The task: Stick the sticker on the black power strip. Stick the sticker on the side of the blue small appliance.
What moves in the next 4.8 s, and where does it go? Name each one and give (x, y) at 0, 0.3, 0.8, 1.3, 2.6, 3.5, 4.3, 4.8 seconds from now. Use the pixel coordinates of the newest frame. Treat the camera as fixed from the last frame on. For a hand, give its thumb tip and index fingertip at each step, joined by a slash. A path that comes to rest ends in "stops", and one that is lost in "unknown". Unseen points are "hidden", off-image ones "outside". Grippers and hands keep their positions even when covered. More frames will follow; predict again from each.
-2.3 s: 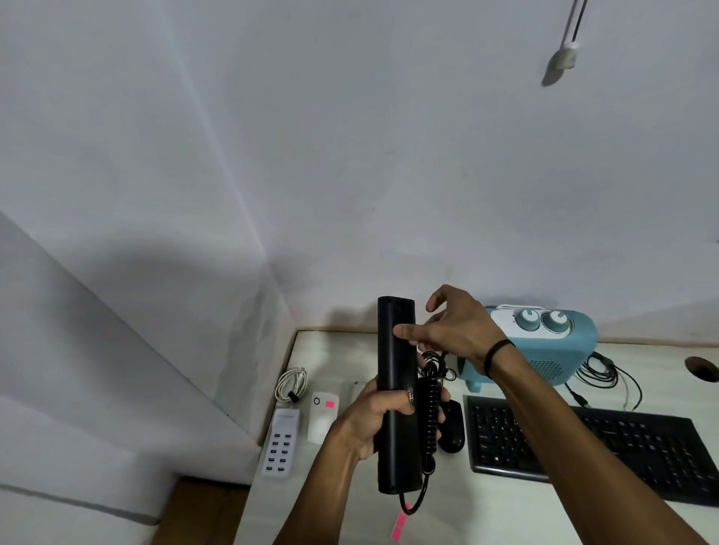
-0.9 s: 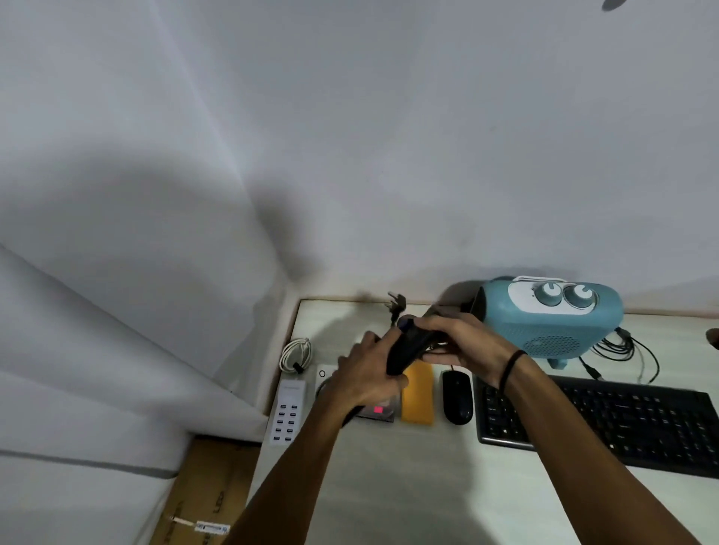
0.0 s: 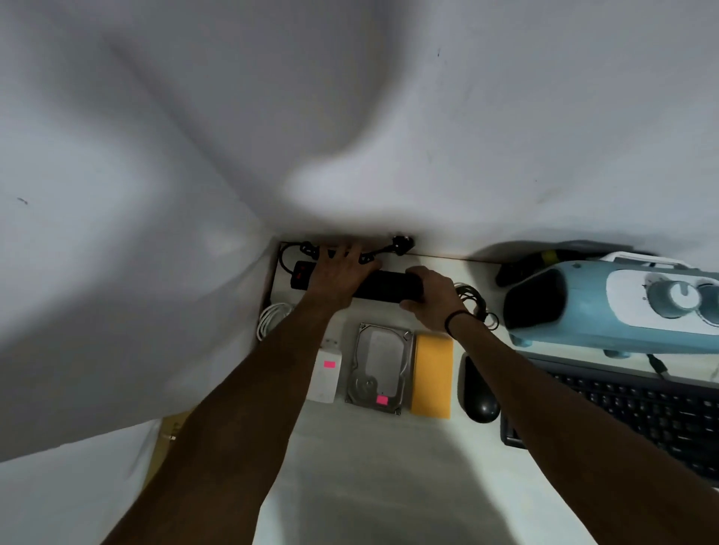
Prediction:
black power strip with cord: (357, 283) (360, 286) (359, 307) stops
small pink sticker: hidden hidden hidden hidden (341, 484) (499, 515) hidden hidden
left hand: (339, 294)/(370, 259) (340, 303)/(372, 259) (393, 361)/(416, 308) outside/(393, 499) (351, 523)/(349, 506) (471, 518)/(494, 500) outside/(498, 530) (474, 538)/(506, 523)
right hand: (404, 303)/(410, 273) (409, 305)/(410, 275) (428, 350)/(429, 314) outside/(450, 521) outside (490, 511)/(495, 501) outside/(499, 544) (528, 540)/(520, 542)

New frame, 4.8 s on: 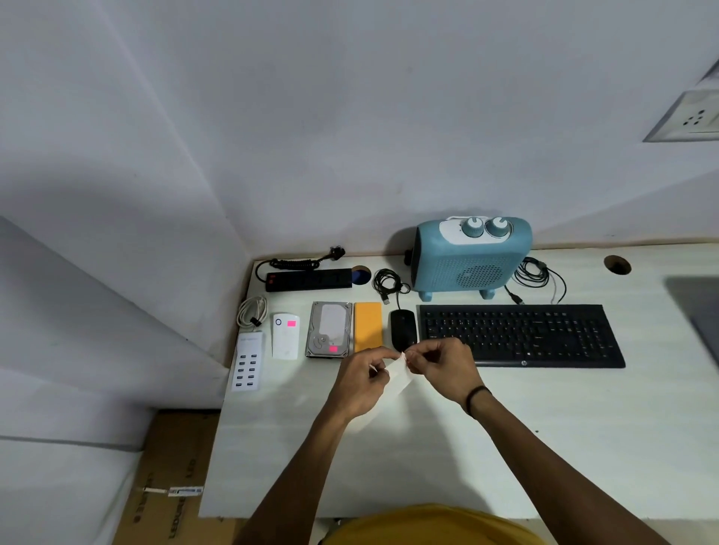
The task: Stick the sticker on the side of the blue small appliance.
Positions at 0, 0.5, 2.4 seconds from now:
white sheet of pink stickers: (388, 388) (390, 419) (384, 389)
small pink sticker: hidden (419, 358) (485, 286)
left hand: (382, 370)/(399, 355) (378, 387)/(380, 379) (504, 235)/(482, 246)
right hand: (409, 355)/(404, 357) (425, 360)/(419, 366) (487, 286)/(486, 285)

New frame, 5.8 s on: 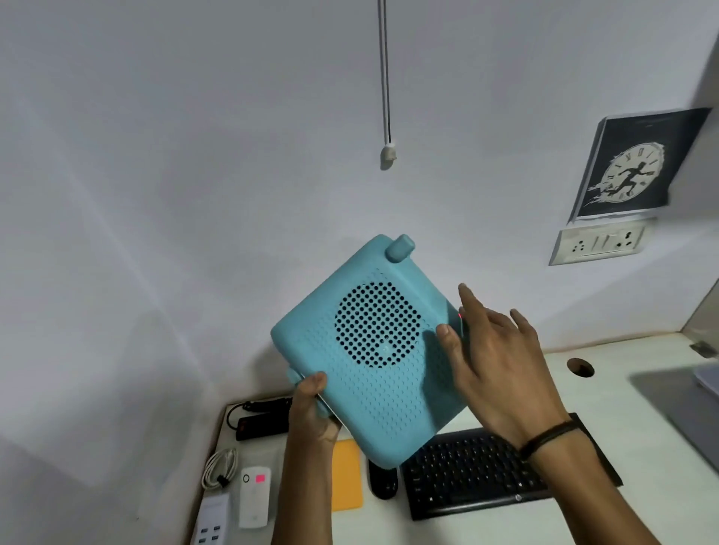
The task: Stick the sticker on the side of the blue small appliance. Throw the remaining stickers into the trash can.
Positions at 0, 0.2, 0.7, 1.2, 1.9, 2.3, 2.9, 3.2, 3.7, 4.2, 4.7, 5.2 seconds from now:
blue fan heater: hidden (396, 353) (422, 358) (433, 371) stops

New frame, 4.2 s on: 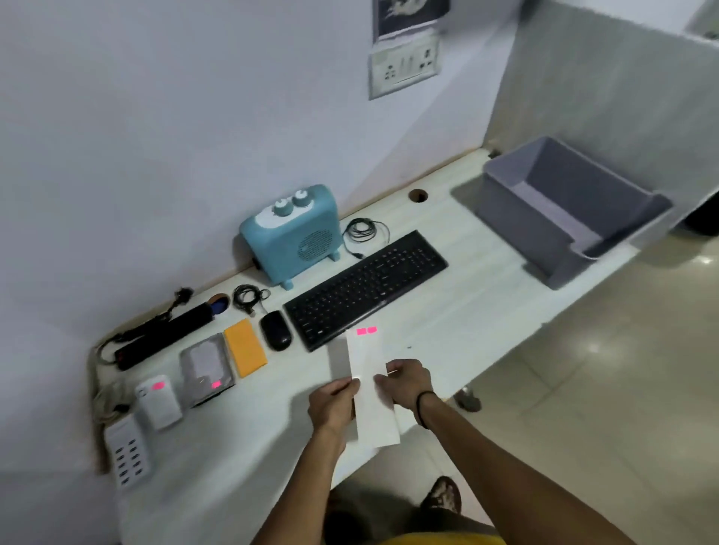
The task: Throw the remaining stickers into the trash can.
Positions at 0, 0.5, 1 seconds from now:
white sheet of pink stickers: (372, 387) (569, 311) (612, 181)
left hand: (360, 387)/(359, 383) (541, 308)/(542, 302) (587, 194)/(592, 186)
right hand: (375, 375)/(380, 375) (575, 311)/(579, 305) (613, 196)/(605, 192)

